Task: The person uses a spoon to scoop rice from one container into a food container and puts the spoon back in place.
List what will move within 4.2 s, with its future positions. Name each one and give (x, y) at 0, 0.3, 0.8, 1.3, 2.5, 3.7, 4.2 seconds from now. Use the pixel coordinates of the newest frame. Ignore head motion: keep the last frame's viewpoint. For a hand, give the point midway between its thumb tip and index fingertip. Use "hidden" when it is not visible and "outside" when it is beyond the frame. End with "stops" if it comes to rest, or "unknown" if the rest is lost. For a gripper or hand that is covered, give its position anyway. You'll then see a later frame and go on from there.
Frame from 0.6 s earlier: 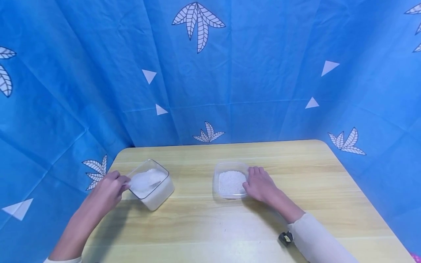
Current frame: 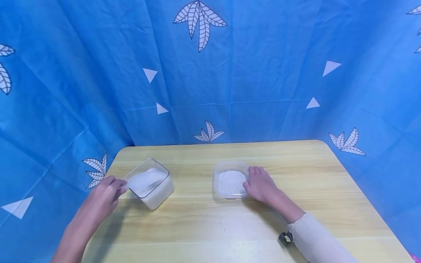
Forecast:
translucent plastic scoop spoon: (139, 181) (138, 181) (138, 180) (154, 173) (202, 168) (216, 174) (217, 173)
left hand: (122, 187) (119, 187) (118, 188) (133, 182) (184, 171) (196, 168) (198, 169)

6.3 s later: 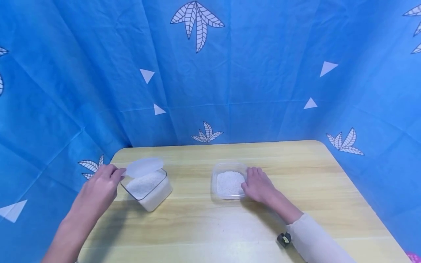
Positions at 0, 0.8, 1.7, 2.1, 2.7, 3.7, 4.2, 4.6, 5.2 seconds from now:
translucent plastic scoop spoon: (142, 167) (130, 180) (142, 183) (143, 183) (140, 184) (131, 180) (131, 181) (137, 177) (162, 170)
left hand: (119, 173) (110, 181) (128, 185) (129, 185) (127, 184) (110, 184) (109, 189) (116, 186) (141, 179)

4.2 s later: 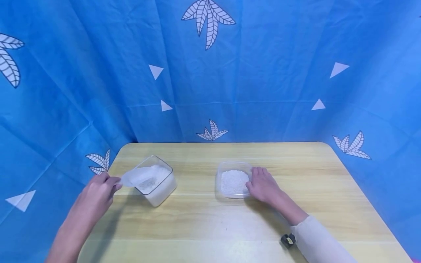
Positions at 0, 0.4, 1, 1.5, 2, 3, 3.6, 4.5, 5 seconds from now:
translucent plastic scoop spoon: (137, 176) (144, 172) (168, 167) (188, 165) (206, 169) (218, 171) (208, 167) (170, 162) (151, 164)
left hand: (116, 183) (123, 181) (148, 175) (169, 169) (188, 171) (200, 167) (187, 165) (146, 168) (126, 170)

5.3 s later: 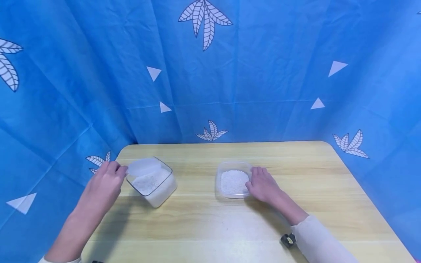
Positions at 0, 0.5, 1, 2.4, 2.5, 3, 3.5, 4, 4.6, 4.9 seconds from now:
translucent plastic scoop spoon: (142, 167) (134, 175) (142, 178) (147, 179) (146, 179) (145, 180) (144, 180) (142, 179) (139, 179) (139, 177)
left hand: (117, 172) (109, 175) (124, 175) (135, 180) (133, 181) (129, 183) (127, 185) (124, 184) (119, 186) (119, 186)

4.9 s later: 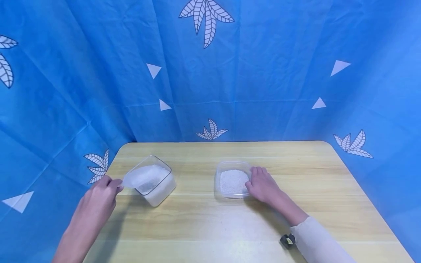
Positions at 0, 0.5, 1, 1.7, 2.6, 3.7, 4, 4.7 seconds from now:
translucent plastic scoop spoon: (138, 177) (150, 169) (172, 164) (194, 164) (209, 170) (215, 169) (208, 165) (187, 159)
left hand: (118, 186) (129, 178) (152, 171) (175, 170) (187, 170) (196, 165) (185, 165) (163, 164)

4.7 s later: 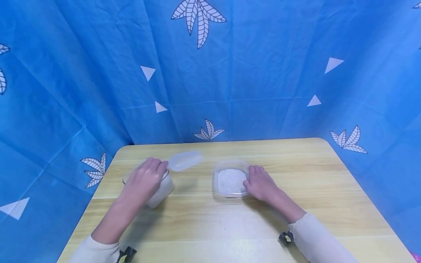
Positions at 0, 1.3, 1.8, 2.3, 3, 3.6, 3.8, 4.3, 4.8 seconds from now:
translucent plastic scoop spoon: (184, 161) (141, 165) (135, 172) (135, 179) (143, 182) stops
left hand: (160, 167) (117, 174) (112, 181) (114, 180) (127, 180) (127, 181) (126, 183) (126, 187) (124, 190)

